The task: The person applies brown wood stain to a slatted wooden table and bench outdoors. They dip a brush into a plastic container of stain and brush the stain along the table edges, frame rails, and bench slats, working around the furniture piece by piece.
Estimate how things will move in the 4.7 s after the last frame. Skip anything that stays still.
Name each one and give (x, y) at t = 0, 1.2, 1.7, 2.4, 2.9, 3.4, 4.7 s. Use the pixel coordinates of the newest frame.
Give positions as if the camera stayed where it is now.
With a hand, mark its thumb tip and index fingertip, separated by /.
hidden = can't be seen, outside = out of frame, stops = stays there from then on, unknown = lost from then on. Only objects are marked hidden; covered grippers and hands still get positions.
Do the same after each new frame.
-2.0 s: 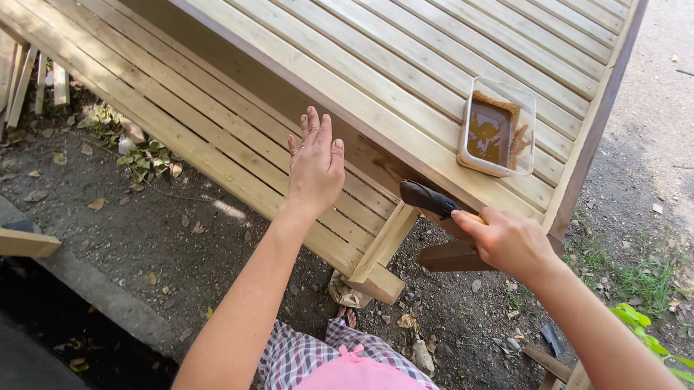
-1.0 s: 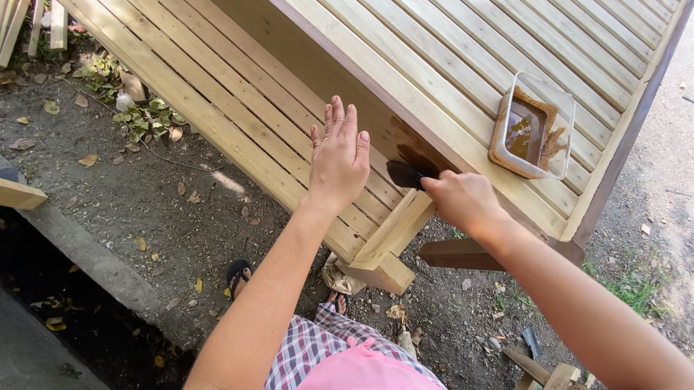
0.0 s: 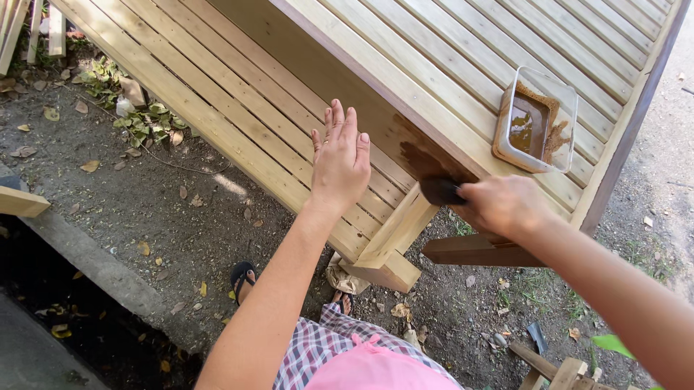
black paintbrush with yellow handle: (451, 193) (397, 150) (408, 177) (344, 160) (359, 180) (428, 230) (401, 193)
left hand: (363, 135)/(347, 109) (369, 169)/(366, 179) (345, 166)/(324, 145) (278, 135)/(265, 109) (299, 141)/(289, 115) (341, 151)/(336, 118) (258, 71)/(262, 51)
right hand: (460, 211)/(465, 199) (401, 186)/(405, 176) (415, 203)/(418, 192) (352, 185)/(345, 182) (359, 203)/(348, 203) (411, 235)/(406, 239) (399, 215)/(405, 217)

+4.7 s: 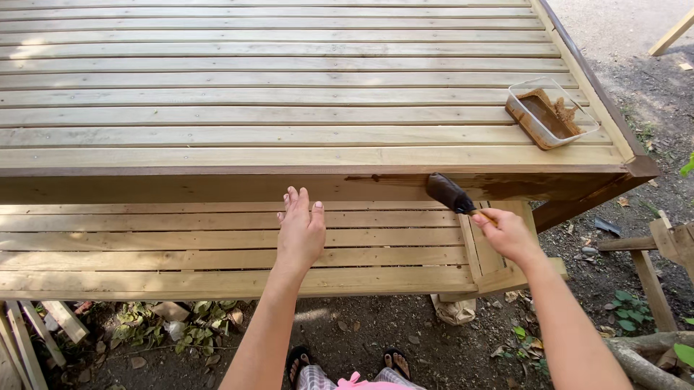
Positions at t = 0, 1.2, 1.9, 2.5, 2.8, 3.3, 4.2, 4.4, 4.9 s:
black paintbrush with yellow handle: (461, 203) (458, 209) (388, 218) (409, 183) (417, 174) (361, 178) (365, 168) (474, 172) (402, 178)
left hand: (317, 203)/(299, 188) (331, 195)/(314, 177) (341, 205)/(326, 184) (334, 225)/(313, 207) (346, 227)/(325, 212) (335, 225)/(313, 211) (335, 219)/(313, 202) (356, 211)/(336, 194) (356, 212)/(336, 195)
right hand: (477, 218)/(477, 216) (469, 226)/(468, 224) (391, 237)/(389, 243) (417, 178)/(429, 170) (439, 165)/(443, 168) (373, 166)/(372, 163) (383, 165)/(398, 163) (498, 168)/(509, 163) (417, 171)/(416, 165)

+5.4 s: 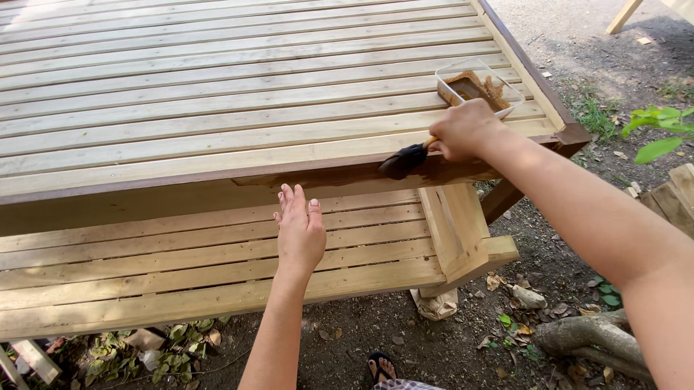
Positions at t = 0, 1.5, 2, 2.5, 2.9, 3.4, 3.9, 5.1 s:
black paintbrush with yellow handle: (413, 155) (464, 185) (508, 195) (497, 198) (412, 217) (443, 214) (469, 216) (499, 210)
left hand: (312, 200)/(295, 186) (341, 181)/(338, 157) (355, 178)/(355, 154) (394, 186)/(395, 162) (403, 185)/(405, 161) (419, 195)/(420, 169) (415, 199)/(417, 174) (413, 206)/(414, 180)
right hand: (443, 145)/(449, 142) (445, 180)/(462, 189) (493, 191)/(481, 192) (477, 203)/(467, 202) (390, 230)/(416, 223) (426, 221)/(448, 214) (453, 228)/(460, 217) (477, 216)/(473, 210)

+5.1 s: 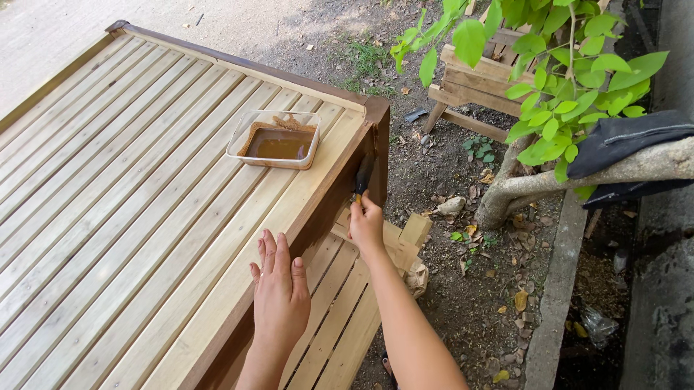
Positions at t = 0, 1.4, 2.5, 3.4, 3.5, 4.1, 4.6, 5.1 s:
black paintbrush with yellow handle: (361, 183) (348, 213) (339, 240) (345, 228) (328, 259) (326, 259) (376, 181) (352, 224)
left hand: (298, 259)/(279, 235) (279, 290)/(263, 257) (306, 274)/(289, 242) (296, 279)/(278, 248) (296, 283)/(278, 251) (282, 294)/(263, 261) (296, 264)/(279, 234) (287, 278)/(274, 244)
right hand: (353, 203)/(346, 200) (340, 231)/(335, 225) (337, 265)/(328, 257) (344, 248)/(340, 232) (326, 285)/(325, 265) (318, 281)/(312, 278) (372, 191)/(364, 187) (347, 243)/(342, 236)

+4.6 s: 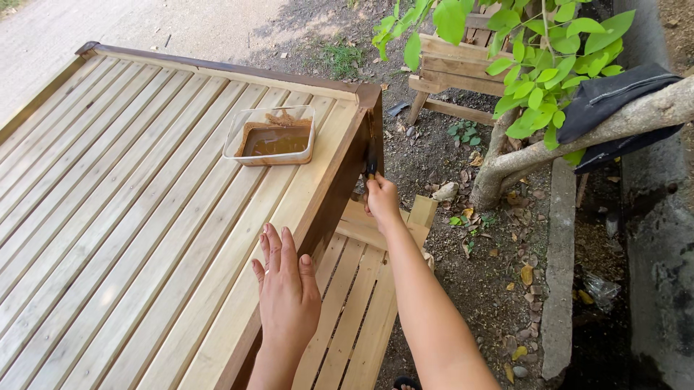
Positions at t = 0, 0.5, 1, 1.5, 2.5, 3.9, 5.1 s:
black paintbrush with yellow handle: (371, 169) (352, 215) (287, 350) (308, 283) (316, 269) (318, 285) (310, 287)
left hand: (304, 256)/(282, 228) (298, 271)/(280, 239) (255, 344)/(236, 306) (233, 380)/(212, 340) (231, 318)/(213, 285) (260, 313)/(241, 282) (229, 348)/(210, 312)
right hand: (368, 180)/(360, 177) (351, 234)/(344, 228) (287, 389)/(292, 353) (299, 303)/(298, 280) (308, 292)/(308, 274) (309, 307)/(318, 288) (299, 313)/(293, 308)

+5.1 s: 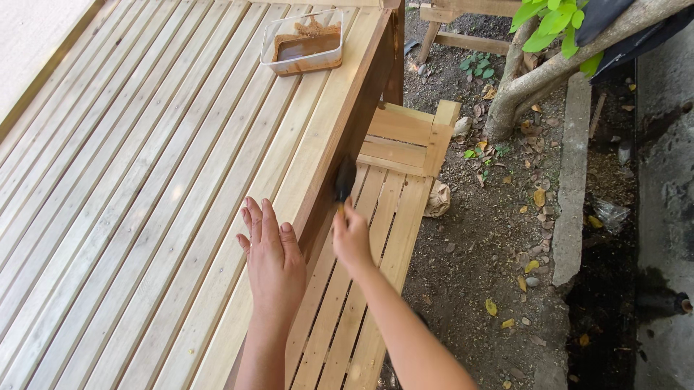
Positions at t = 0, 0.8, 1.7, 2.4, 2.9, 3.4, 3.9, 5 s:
black paintbrush with yellow handle: (343, 190) (328, 220) (381, 80) (279, 319) (330, 220) (316, 278) (322, 246) (348, 226)
left hand: (284, 223)/(262, 198) (294, 208)/(274, 184) (296, 185)/(278, 165) (238, 287)/(214, 256) (246, 293)/(223, 264) (266, 274)/(246, 247) (282, 266)/(262, 240) (261, 297)/(238, 269)
right hand: (335, 210)/(328, 211) (325, 250)/(334, 226) (375, 97)/(376, 89) (279, 359)/(288, 319) (324, 232)/(316, 231) (310, 304)/(320, 274) (318, 276)/(323, 252) (352, 233)/(333, 241)

